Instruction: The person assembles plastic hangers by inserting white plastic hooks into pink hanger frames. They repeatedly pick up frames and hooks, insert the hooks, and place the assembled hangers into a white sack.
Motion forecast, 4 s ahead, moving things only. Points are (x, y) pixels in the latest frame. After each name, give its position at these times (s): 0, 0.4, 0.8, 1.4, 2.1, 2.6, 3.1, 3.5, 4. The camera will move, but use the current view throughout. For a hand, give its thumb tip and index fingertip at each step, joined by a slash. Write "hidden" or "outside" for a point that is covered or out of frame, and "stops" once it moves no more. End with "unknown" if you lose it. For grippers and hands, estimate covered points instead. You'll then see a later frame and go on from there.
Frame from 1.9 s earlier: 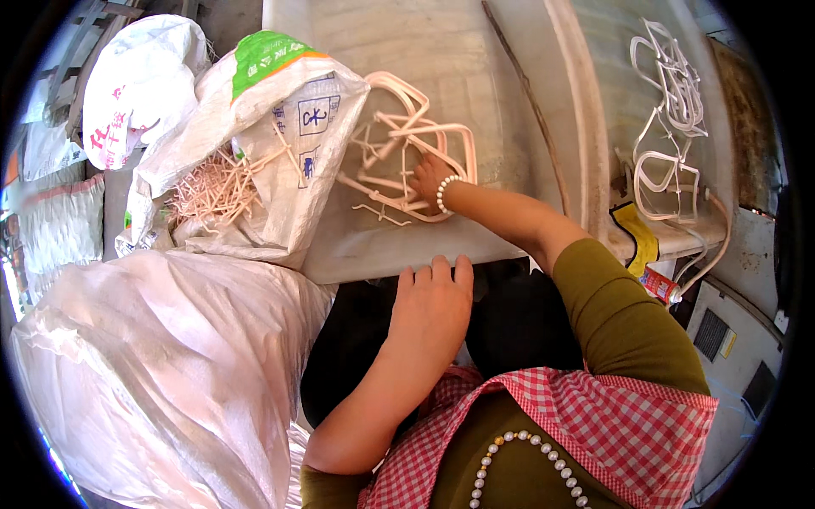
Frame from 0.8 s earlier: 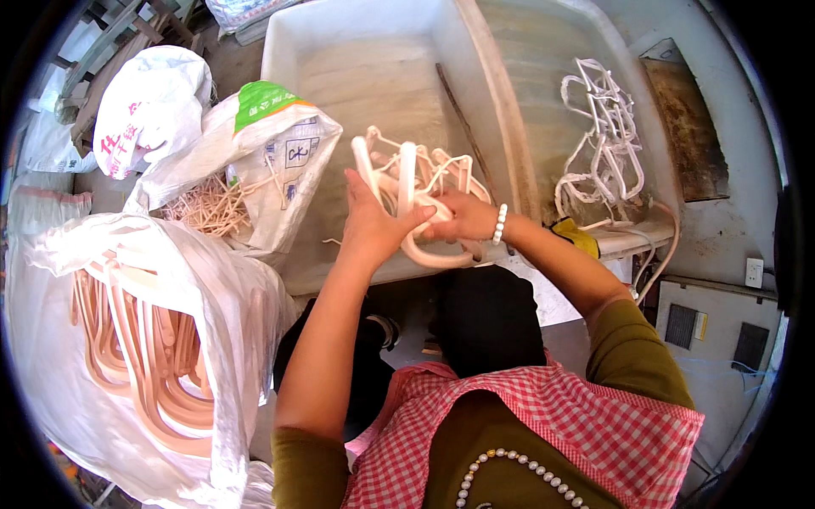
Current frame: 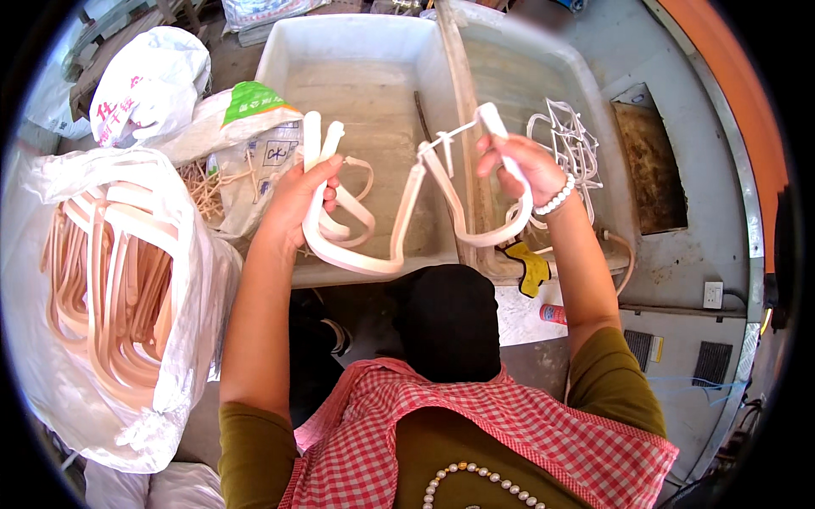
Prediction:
bunch of pink plastic hanger frames: (337, 216) (319, 200) (327, 196) (346, 208) (379, 220) (323, 193) (352, 204) (317, 204) (378, 211)
pink U-shaped hanger frame: (490, 204) (550, 136) (485, 131) (407, 226) hidden hidden hidden hidden hidden
left hand: (338, 160)/(330, 168) (321, 147)/(316, 160) (322, 149)/(326, 164) (328, 145)/(353, 159) (408, 272)/(406, 262) (327, 198)/(323, 191) (376, 222)/(369, 216) (342, 195)/(338, 196) (402, 237)/(397, 227)
right hand: (503, 137)/(483, 146) (468, 154)/(472, 154) (465, 95)/(464, 104) (440, 130)/(418, 147) (388, 203)/(373, 182) (413, 175)/(409, 204) (386, 144)/(395, 155) (400, 137)/(412, 136) (432, 96)/(437, 117)

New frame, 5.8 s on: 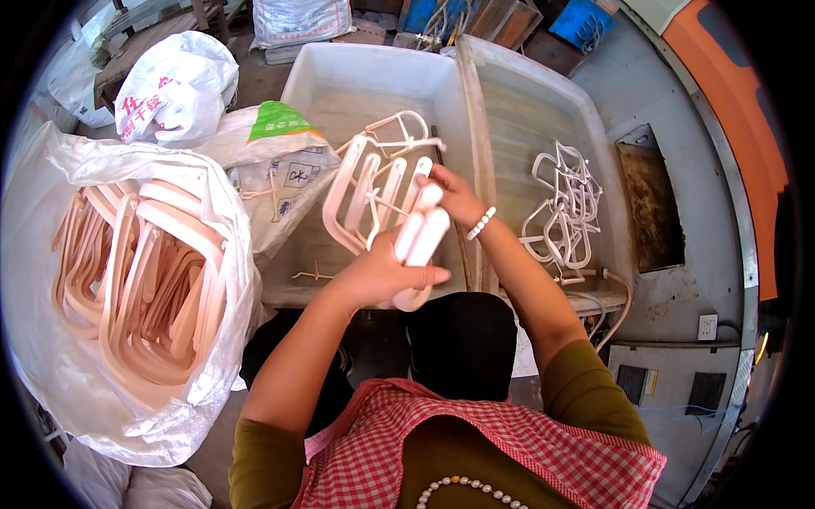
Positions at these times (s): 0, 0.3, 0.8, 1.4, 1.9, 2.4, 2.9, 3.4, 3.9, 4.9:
bunch of pink plastic hanger frames: (397, 229) (398, 225) (402, 235) (367, 238) (352, 245) (349, 236) (358, 232) (389, 242) (373, 232) (379, 229)
pink U-shaped hanger frame: (397, 130) (397, 130) (397, 130) (397, 130) (379, 146) (371, 178) (383, 239) (383, 183) (419, 184) (456, 257)
thin branched plastic sprue: (414, 144) (419, 114) (405, 151) hidden hidden hidden hidden hidden hidden hidden
left hand: (441, 277)/(431, 254) (435, 290)/(424, 261) (431, 298)/(427, 272) (411, 248)/(401, 250) (381, 239)/(370, 240) (374, 225)/(366, 232) (374, 212)/(376, 215) (405, 265)/(408, 254) (394, 272)/(391, 265) (346, 181)/(385, 185)
right hand: (420, 179)/(413, 167) (422, 168)/(425, 124) (392, 163)/(382, 150) (364, 39)/(345, 41) (353, 187)/(359, 171) (367, 236)/(365, 225) (435, 285)/(427, 275) (444, 209)/(432, 182) (414, 166)/(418, 159) (518, 162)/(503, 184)

